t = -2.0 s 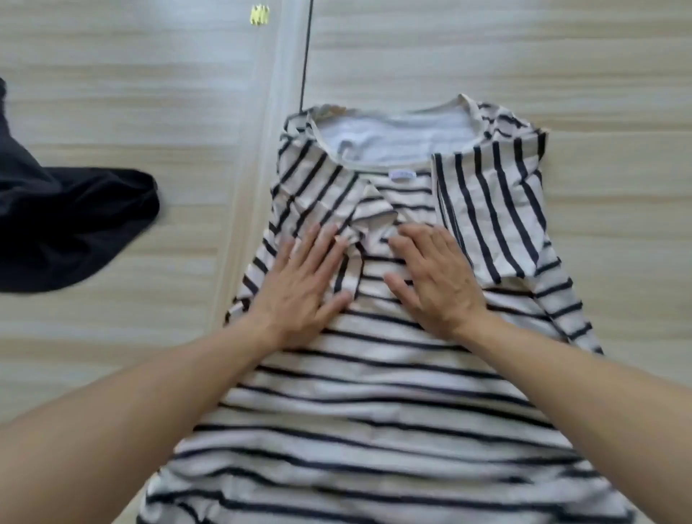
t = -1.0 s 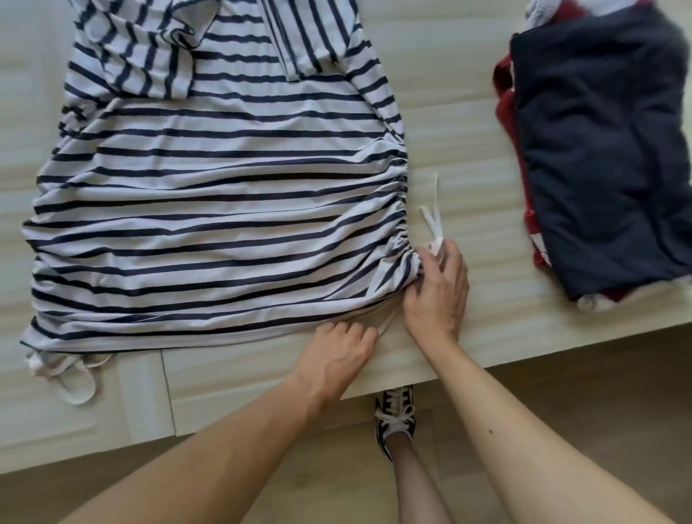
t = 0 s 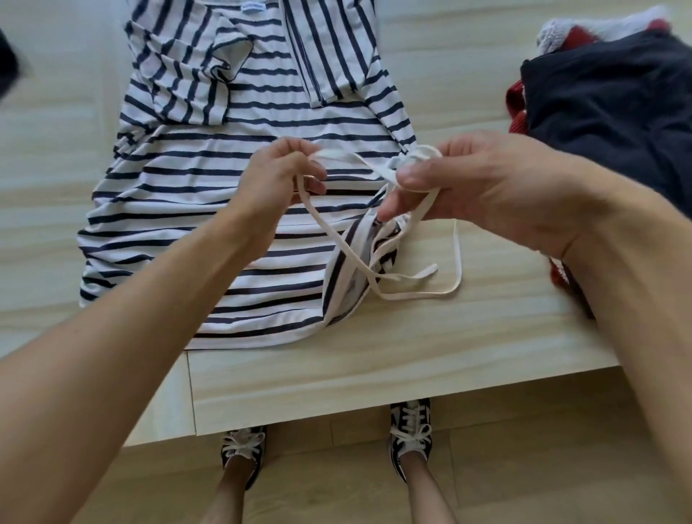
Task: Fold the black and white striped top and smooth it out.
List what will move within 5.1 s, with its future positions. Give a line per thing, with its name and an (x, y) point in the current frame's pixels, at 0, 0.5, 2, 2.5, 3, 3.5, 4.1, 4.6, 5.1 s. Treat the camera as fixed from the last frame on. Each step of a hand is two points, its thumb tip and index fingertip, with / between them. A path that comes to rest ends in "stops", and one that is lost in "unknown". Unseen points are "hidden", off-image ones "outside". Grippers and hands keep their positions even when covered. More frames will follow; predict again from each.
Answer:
black and white striped top: (259, 162) (253, 160) (262, 158) (278, 157) (278, 157) (244, 162) (254, 165) (267, 162) (248, 159)
left hand: (318, 179)/(331, 162) (401, 200)/(409, 202) (308, 225)/(317, 225) (341, 328)/(343, 277) (101, 347)/(48, 330) outside outside/(14, 331) (89, 365)/(82, 360) outside
right hand: (394, 188)/(389, 204) (392, 196)/(406, 214) (271, 74)/(288, 85) (332, 250)/(347, 214) (129, 326)/(105, 300) (124, 337)/(84, 310) (46, 361)/(70, 367) (75, 295)/(71, 313) (100, 193)/(122, 230)

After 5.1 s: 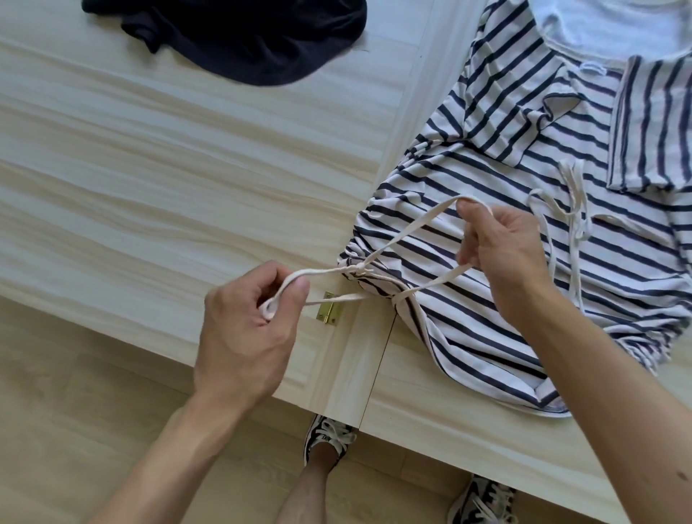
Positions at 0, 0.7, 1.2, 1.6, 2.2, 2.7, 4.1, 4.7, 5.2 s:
black and white striped top: (530, 205) (537, 211) (532, 216) (507, 219) (507, 219) (528, 220) (461, 302) (442, 261) (422, 264)
left hand: (307, 276)/(308, 303) (424, 257)/(419, 230) (395, 294)/(382, 298) (455, 202)/(455, 174) (534, 46)/outside (587, 24)/(586, 13) (499, 329)/(512, 278) (400, 186)/(442, 210) (391, 236)/(394, 214)
right hand: (458, 204)/(461, 244) (488, 278)/(508, 251) (535, 311)/(535, 291) (572, 234)/(584, 202) (667, 83)/outside outside (596, 340)/(645, 348) (409, 298)/(426, 203) (386, 380)/(384, 340)

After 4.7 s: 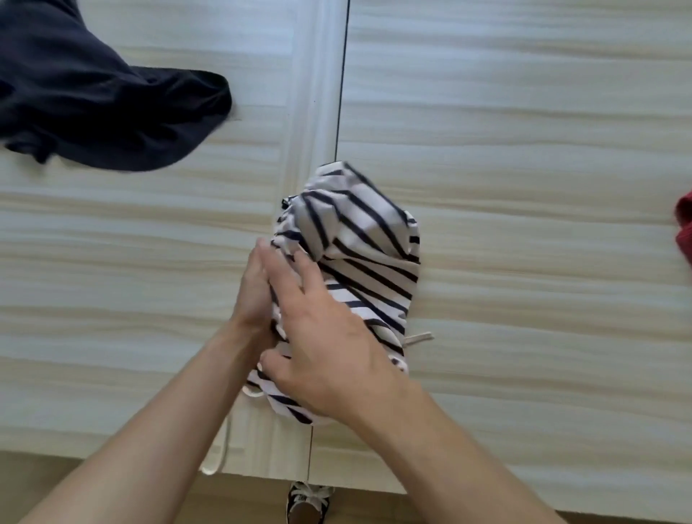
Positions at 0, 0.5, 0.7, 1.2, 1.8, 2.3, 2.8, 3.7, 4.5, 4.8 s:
black and white striped top: (346, 292) (342, 296) (327, 300) (331, 301) (329, 302) (335, 299) (329, 301) (316, 324) (321, 333) (321, 332)
left hand: (270, 238)/(315, 249) (292, 280)/(294, 258) (288, 283)/(260, 263) (226, 354)/(210, 333) (226, 366)/(226, 370) (307, 318)/(331, 312) (335, 344)/(332, 300) (180, 351)/(196, 325) (256, 308)/(257, 296) (287, 331)/(243, 279)
right hand: (278, 345)/(267, 254) (305, 426)/(300, 385) (309, 401)/(308, 388) (329, 358)/(336, 344) (327, 361)/(338, 346) (331, 358)/(339, 341) (350, 249)/(359, 198) (340, 383)/(320, 379) (362, 332)/(377, 288) (340, 348)/(372, 286)

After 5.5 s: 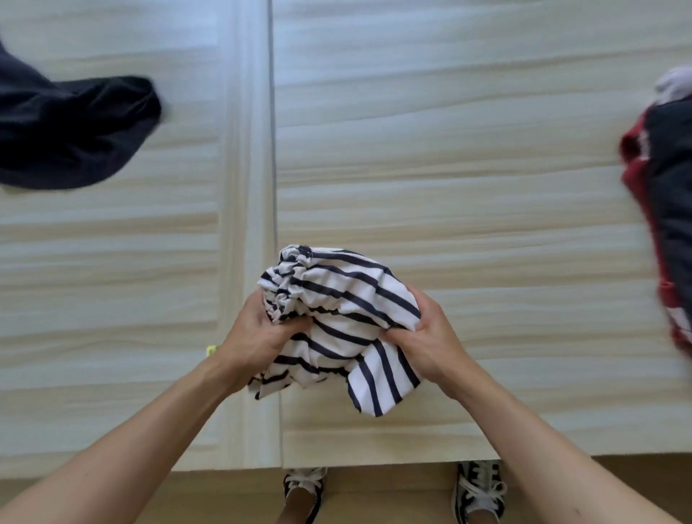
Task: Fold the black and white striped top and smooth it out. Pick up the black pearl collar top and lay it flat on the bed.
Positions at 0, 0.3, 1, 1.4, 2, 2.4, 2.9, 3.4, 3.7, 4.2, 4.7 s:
black and white striped top: (337, 324) (534, 282) outside outside stops
black pearl collar top: (54, 124) (54, 124) (54, 124) (54, 124) (54, 124) (54, 124) (24, 127) (169, 246) (216, 273) (190, 264) (241, 191)
left hand: (308, 321)/(313, 296) (585, 250)/(590, 215) outside outside (309, 267)/(267, 205) (100, 215)/(53, 171) (90, 167)/(79, 150) (131, 303)/(145, 295) (109, 298)/(117, 244) (63, 189)/(70, 205) (172, 219)/(168, 148)
right hand: (387, 333)/(377, 297) (660, 316)/(678, 262) outside outside (506, 282)/(545, 214) (194, 272)/(212, 210) (133, 207)/(144, 158) (144, 256)/(147, 231) (211, 253)/(185, 248) (58, 242)/(64, 181) outside

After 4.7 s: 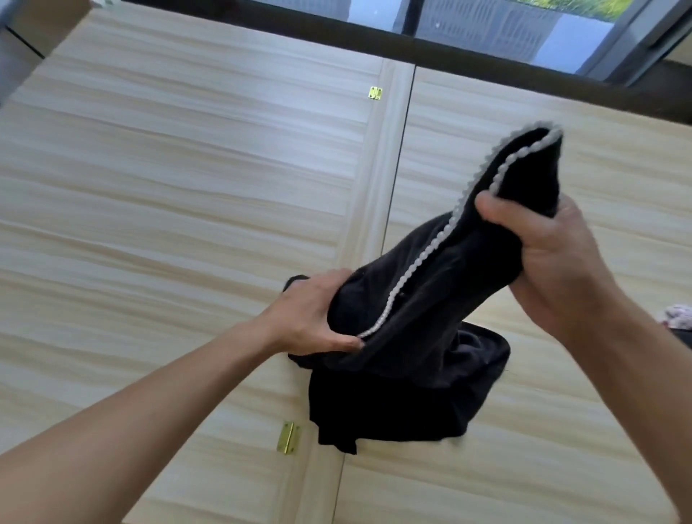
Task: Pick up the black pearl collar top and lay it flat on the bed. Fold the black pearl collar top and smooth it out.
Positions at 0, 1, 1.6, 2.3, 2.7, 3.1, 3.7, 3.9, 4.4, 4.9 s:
black pearl collar top: (422, 330) hidden hidden hidden hidden hidden (371, 357) stops

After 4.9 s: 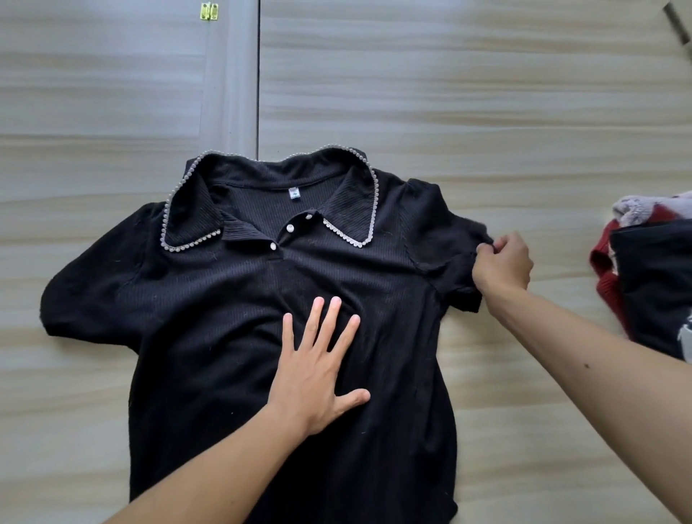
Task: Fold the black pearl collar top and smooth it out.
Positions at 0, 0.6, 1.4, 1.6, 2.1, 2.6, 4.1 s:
black pearl collar top: (292, 357) (298, 360) (321, 351) (314, 347) (308, 353) (313, 351) (318, 345)
left hand: (367, 393)/(350, 319) (360, 377)/(349, 315) (72, 271)/(75, 276) (21, 235)/outside (59, 256)/(60, 259) (228, 302)/(223, 276) (232, 216)/(228, 191)
right hand: (490, 247)/(494, 249) (377, 264)/(381, 230) (163, 311)/(167, 269) (178, 315)/(178, 258) (157, 305)/(173, 257) (287, 243)/(304, 254) (374, 225)/(370, 171)

